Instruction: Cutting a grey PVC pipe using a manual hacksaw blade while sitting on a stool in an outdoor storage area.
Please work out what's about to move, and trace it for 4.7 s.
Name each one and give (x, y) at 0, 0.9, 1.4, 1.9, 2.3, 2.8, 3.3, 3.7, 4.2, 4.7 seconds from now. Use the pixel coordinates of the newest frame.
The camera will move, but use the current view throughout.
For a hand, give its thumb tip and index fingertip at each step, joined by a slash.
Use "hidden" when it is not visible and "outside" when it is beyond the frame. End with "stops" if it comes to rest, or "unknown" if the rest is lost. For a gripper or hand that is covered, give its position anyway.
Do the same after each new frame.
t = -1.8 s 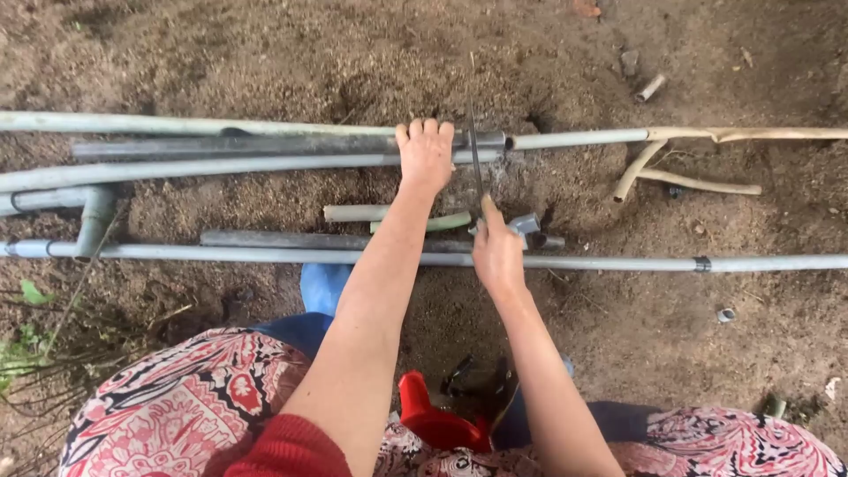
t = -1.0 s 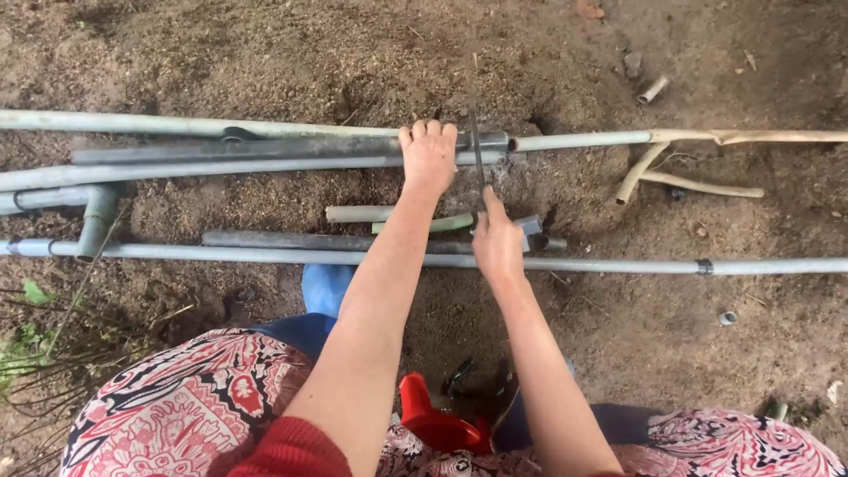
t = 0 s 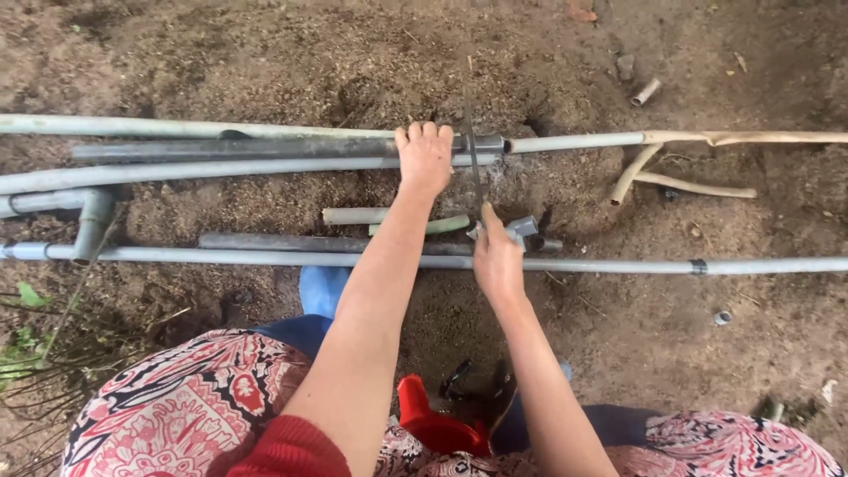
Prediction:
hacksaw blade: (474, 164) (475, 156) (473, 146) (474, 162) (475, 161) (475, 155) (474, 141) (472, 144) (475, 162) (475, 157)
right hand: (482, 235)/(488, 204) (477, 216)/(483, 189) (477, 214)/(483, 184) (480, 233)/(485, 203) (485, 233)/(475, 204) (476, 221)/(480, 193) (481, 203)/(484, 177) (480, 207)/(482, 182) (478, 216)/(481, 190) (479, 221)/(482, 194)

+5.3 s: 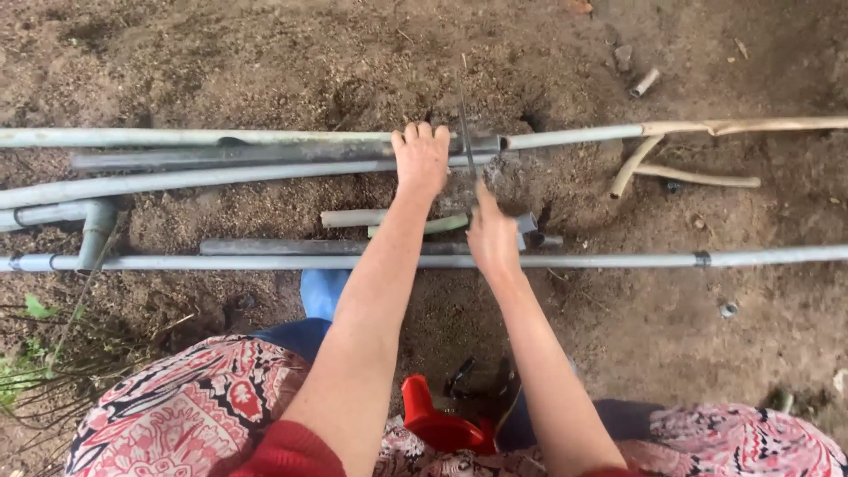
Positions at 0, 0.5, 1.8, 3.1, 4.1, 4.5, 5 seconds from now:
hacksaw blade: (469, 148) (471, 158) (471, 167) (468, 163) (470, 160) (469, 154) (467, 138)
right hand: (476, 212)/(476, 183) (481, 227)/(483, 200) (481, 234)/(483, 206) (473, 237)/(479, 206) (476, 227)/(479, 198) (471, 225)/(476, 195) (470, 200)/(474, 172)

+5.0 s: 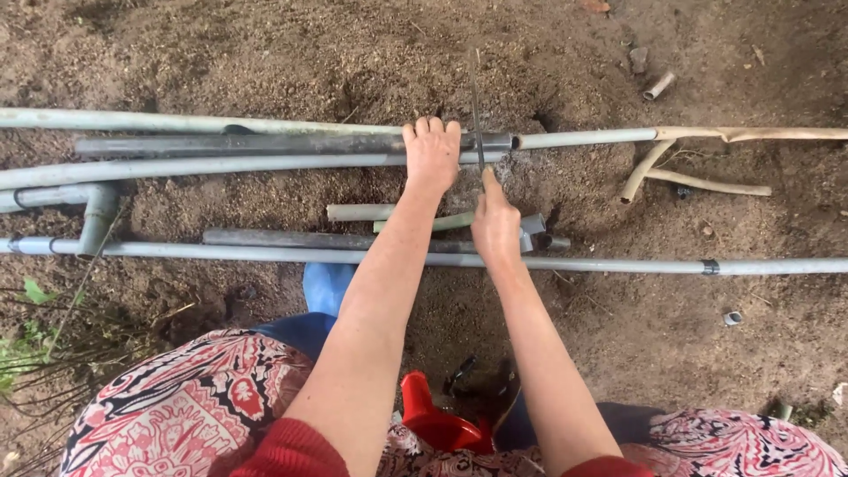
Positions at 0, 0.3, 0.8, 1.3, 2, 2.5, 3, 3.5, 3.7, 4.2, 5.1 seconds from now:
hacksaw blade: (478, 135) (478, 157) (479, 154) (479, 145) (485, 154) (480, 158) (481, 160) (479, 140) (479, 146) (480, 149) (478, 129)
right hand: (479, 199)/(484, 171) (483, 232)/(488, 203) (476, 228)/(484, 196) (480, 216)/(486, 187) (485, 225)/(492, 197) (481, 232)/(485, 204) (484, 238)/(490, 209) (480, 210)/(485, 182) (484, 219)/(488, 190) (481, 223)/(484, 196) (479, 203)/(484, 175)

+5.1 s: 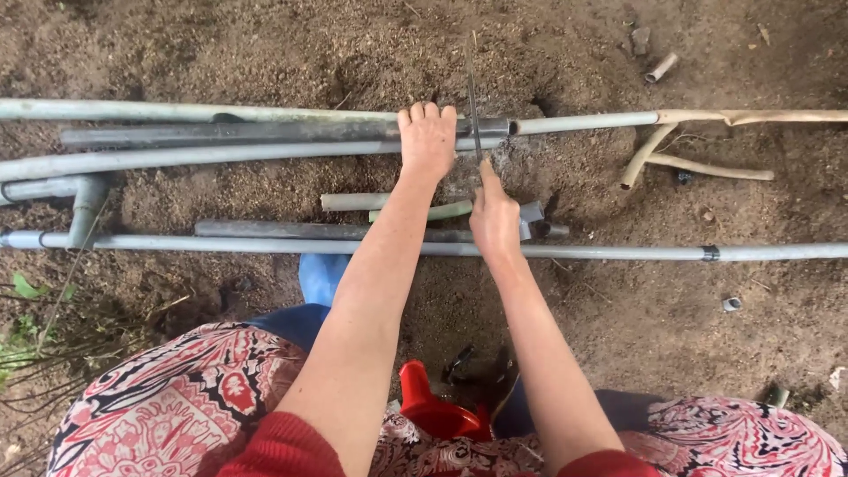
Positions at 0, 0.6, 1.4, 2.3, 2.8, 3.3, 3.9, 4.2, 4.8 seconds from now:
hacksaw blade: (474, 117) (475, 130) (476, 133) (476, 145) (475, 138) (475, 131) (475, 142) (474, 122) (476, 125)
left hand: (444, 136)/(445, 126) (442, 143)/(445, 130) (441, 140)/(448, 131) (443, 143)/(445, 129) (442, 142)/(446, 131) (443, 141)/(444, 132) (451, 155)/(444, 130) (447, 146)/(444, 132) (445, 145)/(446, 131)
right hand: (477, 193)/(481, 163) (475, 204)/(478, 173) (478, 213)/(485, 179) (477, 223)/(486, 191) (474, 213)/(481, 180) (476, 208)/(482, 175) (479, 220)/(480, 192) (475, 195)/(479, 164) (473, 199)/(479, 169)

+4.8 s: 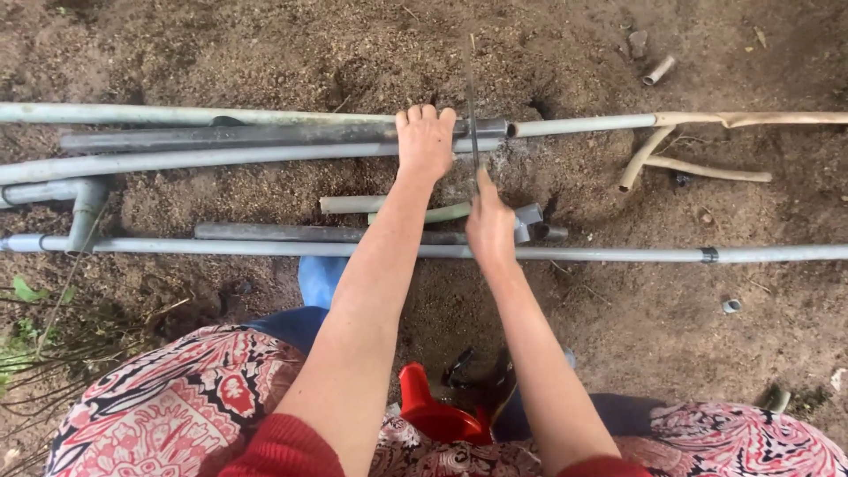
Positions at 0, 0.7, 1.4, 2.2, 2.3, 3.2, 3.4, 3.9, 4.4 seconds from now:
hacksaw blade: (473, 125) (474, 146) (470, 115) (474, 142) (474, 130) (506, 149) (538, 170) (593, 211) (511, 186)
long dark grey PVC pipe: (285, 135) (285, 136) (284, 135) (286, 137) (283, 137) (280, 136) (287, 140) (286, 163) (286, 163)
left hand: (443, 144)/(444, 131) (443, 148)/(443, 130) (441, 141)/(443, 131) (445, 146)/(444, 131) (446, 149)/(442, 129) (438, 160)/(437, 108) (436, 152)/(425, 101) (437, 138)/(409, 56) (434, 128)/(420, 100)
right hand: (471, 198)/(476, 168) (475, 222)/(481, 192) (472, 186)/(475, 157) (476, 221)/(479, 192) (474, 200)/(477, 170) (494, 227)/(506, 194) (513, 235)/(545, 202) (581, 265)/(580, 244) (518, 256)/(521, 237)

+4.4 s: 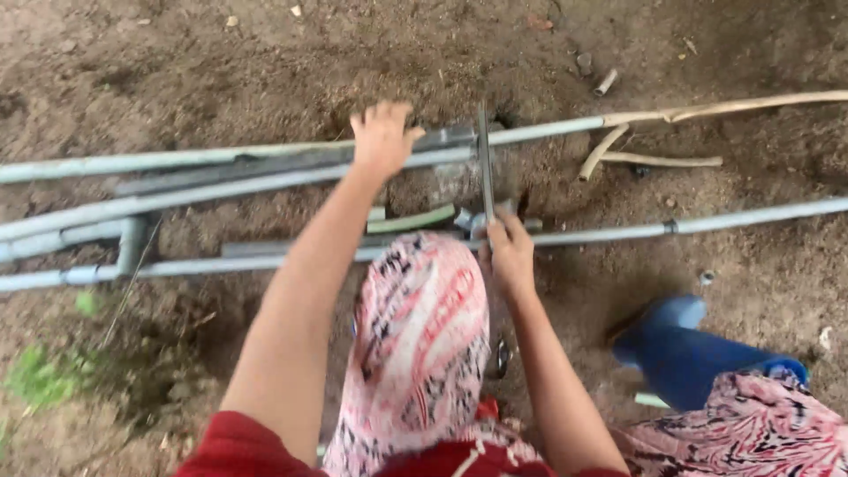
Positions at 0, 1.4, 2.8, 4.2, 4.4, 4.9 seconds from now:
hacksaw blade: (485, 164) (451, 119) (452, 109) (447, 101) (454, 135) (455, 137)
long dark grey PVC pipe: (295, 162) (301, 140) stops
left hand: (422, 130)/(409, 110) (437, 113)/(429, 123) stops
right hand: (496, 219)/(499, 208) (469, 173)/(465, 168) (468, 160)/(463, 158) (459, 156)/(459, 153) (466, 186)/(465, 185) (467, 194)/(466, 193)

